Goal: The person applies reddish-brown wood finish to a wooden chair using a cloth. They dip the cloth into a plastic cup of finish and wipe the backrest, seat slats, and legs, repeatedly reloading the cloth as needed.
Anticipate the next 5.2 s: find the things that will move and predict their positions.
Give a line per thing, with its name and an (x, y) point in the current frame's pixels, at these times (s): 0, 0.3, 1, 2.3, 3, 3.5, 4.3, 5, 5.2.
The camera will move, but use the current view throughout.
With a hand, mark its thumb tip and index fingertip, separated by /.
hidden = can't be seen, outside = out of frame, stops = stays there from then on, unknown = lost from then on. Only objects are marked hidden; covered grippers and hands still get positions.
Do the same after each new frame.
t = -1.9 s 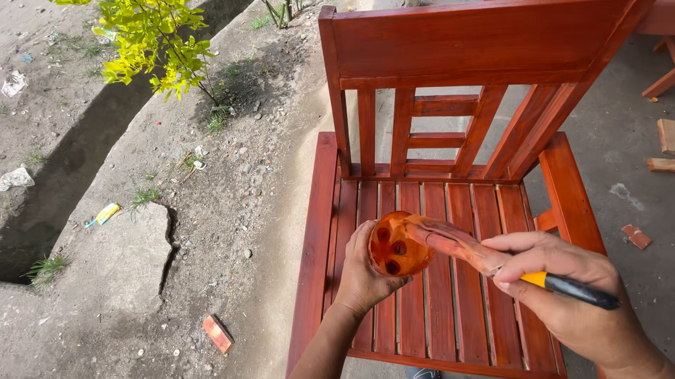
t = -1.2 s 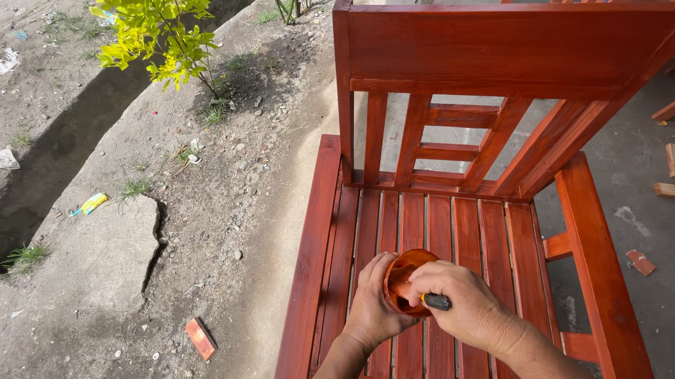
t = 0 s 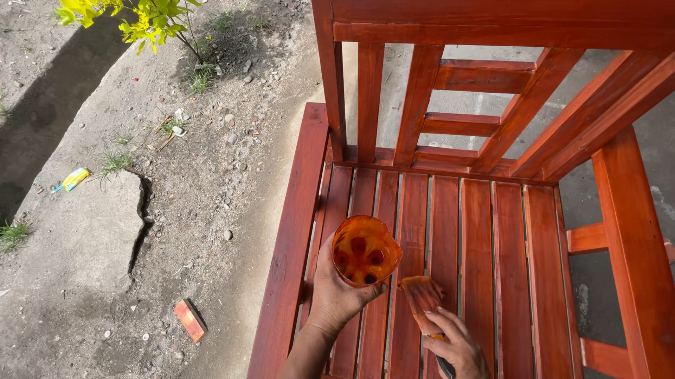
orange-stained plastic cup: (365, 251) (363, 246) (374, 238) (354, 239) (361, 229) (358, 234) (318, 234) (303, 220) (299, 220)
cloth-wrapped brush with yellow and black handle: (432, 324) (429, 261) (430, 247) (407, 266) (412, 184) (404, 316) (381, 300) (384, 172) (382, 180)
left hand: (389, 287)/(344, 230) (387, 279)/(343, 227) (401, 271)/(354, 220) (382, 272)/(337, 222) (386, 262)/(347, 210) (386, 267)/(334, 216) (353, 266)/(302, 226) (338, 243)/(283, 211) (334, 243)/(280, 212)
right hand: (427, 348)/(423, 342) (428, 279)/(423, 278) (433, 262)/(424, 260) (412, 270)/(409, 268) (409, 191)/(407, 188) (408, 332)/(401, 329) (382, 304)/(383, 302) (387, 178)/(383, 176) (383, 188)/(379, 187)

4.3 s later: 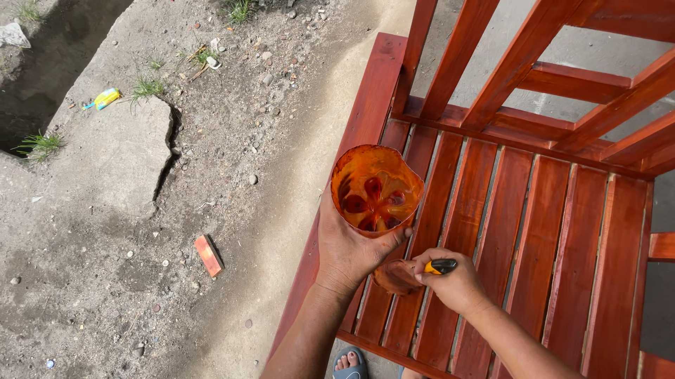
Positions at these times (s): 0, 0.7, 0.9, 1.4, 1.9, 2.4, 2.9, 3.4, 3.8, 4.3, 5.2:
orange-stained plastic cup: (376, 189) (358, 171) (354, 171) (355, 184) (345, 189) (335, 165) (330, 155) (322, 167) (321, 180) (315, 187) (304, 167)
cloth-wrapped brush with yellow and black handle: (417, 272) (446, 134) (441, 144) (407, 274) (364, 344) (403, 183) (401, 150) (361, 284) (356, 343) (375, 269) (395, 181)
left hand: (411, 231)/(358, 177) (395, 203)/(336, 158) (391, 202)/(333, 159) (392, 217)/(333, 169) (385, 226)/(328, 180) (366, 198)/(326, 159) (340, 176)/(323, 148) (366, 201)/(313, 164) (363, 218)/(311, 174) (358, 223)/(306, 181) (344, 202)/(299, 162)
right hand: (417, 275)/(420, 274) (447, 141)/(444, 138) (439, 153)/(437, 151) (410, 295)/(400, 292) (367, 354)/(367, 354) (402, 180)/(401, 176) (400, 160)/(392, 158) (359, 308)/(353, 302) (352, 359)/(352, 354) (379, 269)/(386, 270) (399, 171)/(405, 169)

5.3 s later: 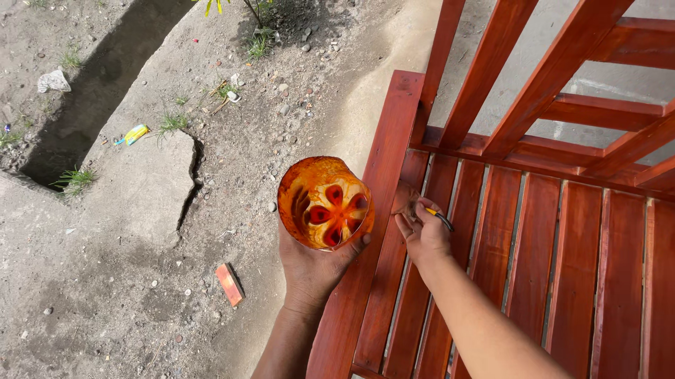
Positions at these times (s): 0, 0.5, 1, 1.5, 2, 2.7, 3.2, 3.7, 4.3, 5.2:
orange-stained plastic cup: (325, 203) (322, 195) (323, 203) (318, 205) (290, 203) (306, 178) (372, 165) (437, 183) (497, 196) (456, 208)
cloth-wrapped brush with yellow and black handle: (418, 207) (452, 184) (446, 167) outside (361, 355) (403, 105) (467, 264) (558, 203) (522, 340) (525, 230)
left hand: (365, 236)/(317, 196) (368, 226)/(315, 188) (368, 237)/(314, 196) (371, 243)/(306, 194) (341, 239)/(278, 196) (355, 209)/(292, 169) (419, 204)/(361, 158) (484, 226)/(423, 172) (542, 246)/(473, 177) (500, 253)/(436, 195)
right hand: (418, 196)/(420, 193) (454, 185)/(461, 181) (446, 168)/(452, 166) outside (362, 362)/(369, 355) (399, 115)/(389, 116) (462, 279)/(465, 278) (553, 211)/(543, 208) (529, 361)/(520, 363) (516, 231)/(517, 227)

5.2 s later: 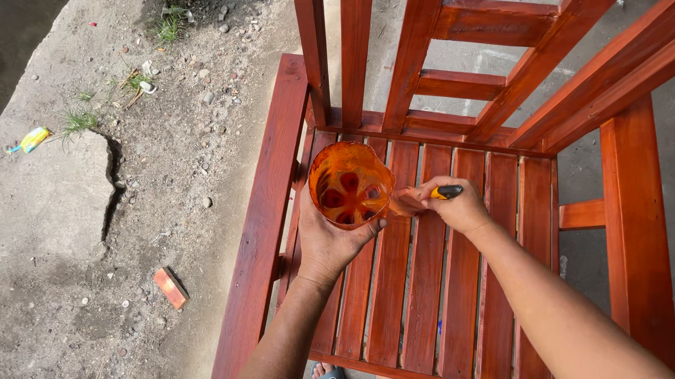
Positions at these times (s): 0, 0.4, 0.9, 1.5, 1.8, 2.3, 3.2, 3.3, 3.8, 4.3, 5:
orange-stained plastic cup: (350, 185) (363, 176) (412, 186) (438, 263) (420, 315) outside outside outside outside outside outside
cloth-wrapped brush with yellow and black handle: (425, 197) (494, 159) (476, 271) (451, 375) outside outside outside outside outside outside outside
left hand: (389, 222)/(333, 174) (399, 212)/(343, 163) (445, 233)/(391, 170) (468, 317)/(418, 242) (462, 373)/(400, 297) outside/(332, 356) outside outside outside/(351, 371) outside outside
right hand: (418, 199)/(418, 194) (482, 156)/(485, 155) (471, 284)/(469, 282) outside outside outside outside outside outside outside outside

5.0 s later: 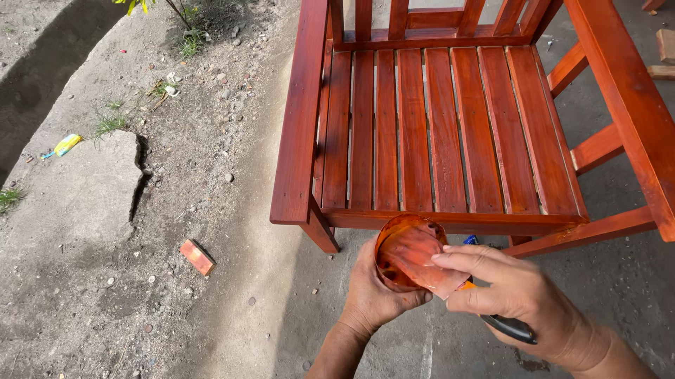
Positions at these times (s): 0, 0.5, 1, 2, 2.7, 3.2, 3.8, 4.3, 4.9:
orange-stained plastic cup: (407, 255) (382, 248) (367, 227) (333, 249) (354, 237) (313, 230) (308, 233) (359, 234) (361, 229)
cloth-wrapped brush with yellow and black handle: (456, 279) (429, 261) (415, 218) (402, 247) (566, 249) (444, 242) (379, 243) (503, 253) (571, 248)
left hand: (436, 292)/(398, 228) (391, 289)/(362, 221) (378, 261)/(354, 204) (340, 287)/(326, 231) (372, 273)/(350, 219) (339, 260)/(300, 214) (334, 262)/(297, 220) (381, 267)/(349, 219) (381, 261)/(351, 213)
right hand: (458, 305)/(452, 303) (427, 275)/(426, 277) (421, 224)/(424, 227) (399, 254)/(403, 254) (560, 250)/(568, 261) (429, 244)/(436, 246) (375, 251)/(376, 248) (498, 258)/(502, 257) (552, 249)/(556, 254)

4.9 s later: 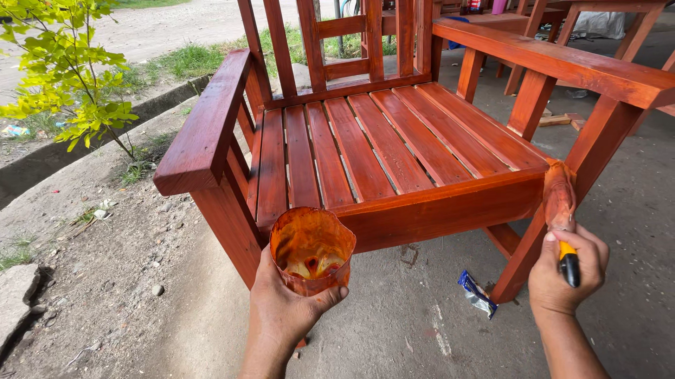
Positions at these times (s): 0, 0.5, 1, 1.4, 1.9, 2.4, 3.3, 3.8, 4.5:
orange-stained plastic cup: (312, 251) (295, 253) (260, 260) (237, 262) (259, 253) (288, 250) (290, 243) (324, 244) (325, 248)
cloth-wrapped brush with yellow and black handle: (563, 224) (546, 251) (441, 270) (328, 300) (342, 295) (493, 261) (419, 257) (578, 221) (527, 267)
left hand: (348, 287)/(297, 237) (333, 292)/(280, 243) (299, 300)/(245, 247) (279, 299)/(223, 252) (301, 288)/(249, 242) (328, 287)/(275, 238) (334, 280)/(278, 234) (363, 282)/(309, 231) (362, 287)/(310, 236)
right hand: (546, 236)/(552, 237) (532, 252)/(544, 251) (427, 274)/(437, 271) (313, 312)/(321, 306) (340, 303)/(340, 299) (489, 271)/(494, 267) (416, 268)/(420, 262) (569, 227)/(577, 224) (519, 271)/(529, 269)

